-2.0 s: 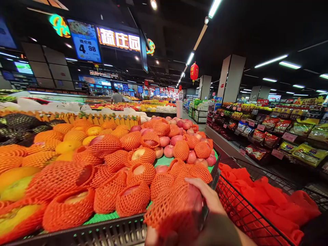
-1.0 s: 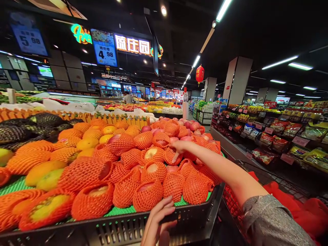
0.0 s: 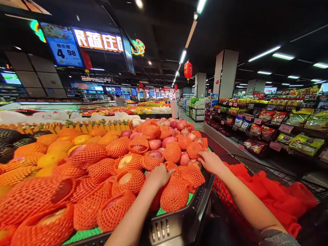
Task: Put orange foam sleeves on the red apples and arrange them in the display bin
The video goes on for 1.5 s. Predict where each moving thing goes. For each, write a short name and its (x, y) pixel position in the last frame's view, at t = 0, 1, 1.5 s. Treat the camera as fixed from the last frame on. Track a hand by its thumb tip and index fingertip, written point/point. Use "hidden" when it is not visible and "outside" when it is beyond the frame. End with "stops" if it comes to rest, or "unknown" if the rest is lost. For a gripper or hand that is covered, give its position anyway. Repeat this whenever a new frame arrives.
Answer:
left hand: (173, 169)/(165, 170) (158, 170)/(150, 168) (161, 177)/(152, 175)
right hand: (200, 159)/(197, 158) (165, 168)/(169, 172) (149, 167)/(155, 151)

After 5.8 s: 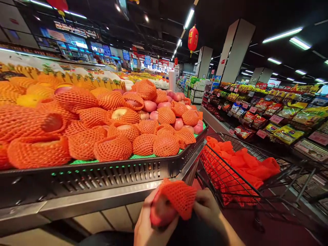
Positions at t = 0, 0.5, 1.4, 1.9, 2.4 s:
red apple: (163, 208) (152, 210) (172, 208) (161, 203) (173, 206)
orange foam sleeve: (179, 196) (193, 192) (179, 176) (174, 189) (171, 179)
left hand: (175, 207)/(155, 189) (165, 204)/(153, 186) (179, 208)/(166, 190) (162, 202)/(147, 186) (173, 205)/(164, 194)
right hand: (186, 200)/(194, 213) (205, 185)/(200, 197) (187, 192)/(187, 180) (176, 219)/(170, 221) (176, 239)/(180, 183)

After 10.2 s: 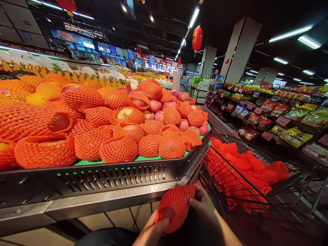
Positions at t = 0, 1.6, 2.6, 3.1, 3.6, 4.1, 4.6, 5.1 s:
red apple: (173, 210) (172, 208) (163, 105) (151, 109) stops
orange foam sleeve: (176, 206) (174, 206) (164, 104) (151, 108) stops
right hand: (190, 201)/(186, 192) (184, 197)/(181, 196) (161, 100)/(171, 94) (148, 121)/(148, 106) (125, 110)/(117, 102) (106, 132)/(108, 129) (102, 133)/(103, 131) (116, 134)/(108, 129)

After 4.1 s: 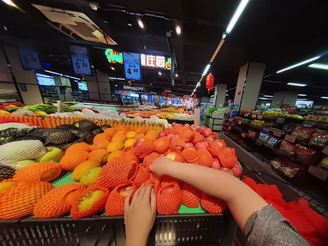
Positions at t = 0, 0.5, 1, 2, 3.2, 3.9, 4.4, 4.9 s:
left hand: (152, 192)/(153, 186) (151, 191)/(153, 186) (152, 189)/(154, 185) (161, 177)/(160, 172) (168, 171)/(165, 166) (161, 179)/(159, 165) (160, 179)/(157, 164) (160, 180)/(157, 163)
right hand: (153, 176)/(155, 172) (150, 176)/(150, 174) (160, 178)/(155, 172) (177, 165)/(160, 162) (183, 163)/(170, 150) (184, 164)/(171, 148) (182, 164)/(168, 152) (153, 153)/(153, 138)

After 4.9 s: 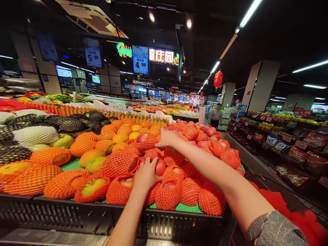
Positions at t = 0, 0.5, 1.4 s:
oblong red fruit: (159, 167) (158, 166) (118, 166)
oblong red fruit in orange foam sleeve: (147, 141) (146, 141) (153, 150)
left hand: (160, 175)/(158, 158) (159, 174)/(155, 156) (137, 160)/(100, 157)
right hand: (155, 148)/(156, 134) (143, 153)/(146, 132) (147, 164)/(156, 143)

